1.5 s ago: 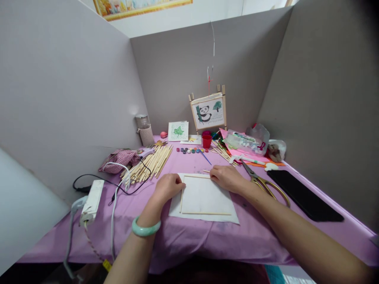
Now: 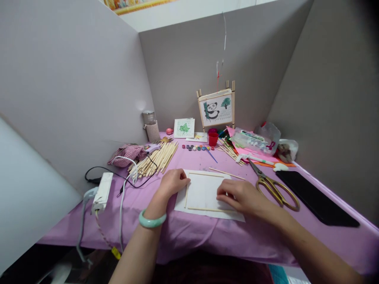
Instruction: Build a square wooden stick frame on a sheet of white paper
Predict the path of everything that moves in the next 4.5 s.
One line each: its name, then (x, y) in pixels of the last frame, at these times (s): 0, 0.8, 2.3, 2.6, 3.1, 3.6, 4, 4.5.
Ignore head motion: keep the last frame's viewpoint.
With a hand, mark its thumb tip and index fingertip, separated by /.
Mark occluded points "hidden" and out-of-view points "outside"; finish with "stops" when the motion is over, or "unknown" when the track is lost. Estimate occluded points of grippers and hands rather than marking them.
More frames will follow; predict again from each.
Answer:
thin wooden stick: (227, 174) (227, 174) (227, 174) (227, 174) (227, 174) (227, 171) (235, 170) (238, 195)
left hand: (188, 180)/(185, 181) (180, 207)/(183, 205) stops
right hand: (220, 193)/(221, 195) (228, 210)/(228, 216) (224, 209)/(225, 215) (224, 208)/(225, 214) (227, 203)/(227, 206) (233, 171)/(233, 174) (237, 174)/(237, 177) (237, 197)/(236, 195)

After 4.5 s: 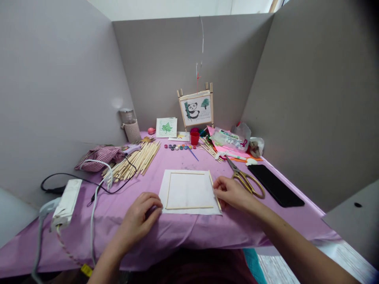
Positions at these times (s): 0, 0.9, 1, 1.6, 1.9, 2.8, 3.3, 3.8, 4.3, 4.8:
thin wooden stick: (189, 208) (189, 208) (189, 208) (187, 209) (182, 209) (194, 202) (186, 207) (185, 209) (188, 209) (193, 209)
thin wooden stick: (214, 190) (211, 190) (210, 189) (204, 187) stops
left hand: (159, 208)/(163, 209) (162, 197)/(165, 198) (161, 190)/(164, 192) (162, 194)/(165, 193) (162, 194)/(164, 194) (180, 203)/(184, 206) (162, 201)/(166, 200) (162, 204)/(167, 203) (163, 204)/(167, 203) (177, 208)/(181, 207)
right hand: (215, 193)/(214, 191) (213, 191)/(212, 192) (212, 191)/(212, 192) (199, 202)/(200, 206) (186, 205)/(190, 209) (212, 199)/(208, 201) (205, 206)/(203, 208) (204, 207)/(202, 210) (212, 200)/(207, 200) (218, 200)/(215, 203)

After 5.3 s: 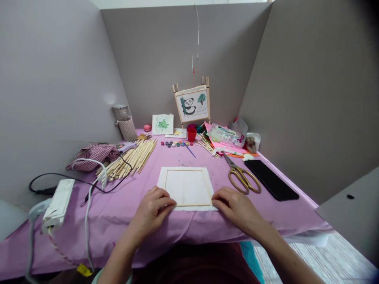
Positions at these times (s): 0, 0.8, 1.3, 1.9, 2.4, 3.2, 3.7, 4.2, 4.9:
left hand: (173, 204)/(177, 205) (173, 204)/(176, 205) (173, 204)/(177, 206) (184, 168)/(188, 168) (184, 169)/(187, 170) (184, 169)/(187, 170) (184, 168)/(187, 169) (184, 168)/(187, 170) (171, 164)/(173, 163)
right hand: (216, 200)/(214, 204) (211, 193)/(214, 200) (211, 193)/(214, 201) (207, 179)/(210, 184) stops

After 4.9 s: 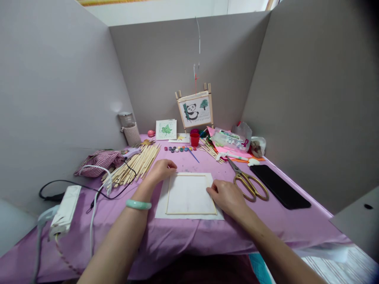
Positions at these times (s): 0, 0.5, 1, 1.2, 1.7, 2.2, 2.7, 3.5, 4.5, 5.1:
left hand: (175, 170)/(176, 169) (177, 174)/(178, 175) (171, 173)/(173, 173) (164, 189)/(167, 190) (166, 211)/(169, 212) (166, 211)/(169, 214) (163, 209)/(166, 209) stops
right hand: (211, 188)/(214, 194) (211, 188)/(214, 193) (211, 189)/(214, 195) (215, 200)/(216, 204) (214, 211)/(214, 214) (213, 210)/(214, 214) (220, 206)/(218, 210) (219, 208)/(218, 212) (217, 202)/(214, 202) (217, 202)/(214, 204)

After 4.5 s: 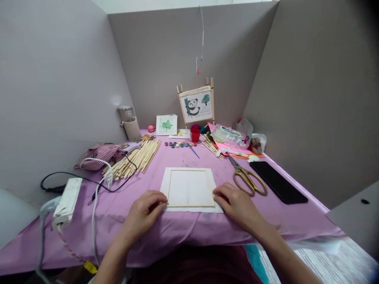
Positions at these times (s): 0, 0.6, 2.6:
gold-handled scissors: (242, 172) (242, 172) (224, 166)
left hand: (164, 203)/(167, 203) (164, 203)/(167, 204) (183, 144)/(180, 146)
right hand: (217, 196)/(214, 196) (217, 196)/(214, 197) (219, 153)/(216, 160)

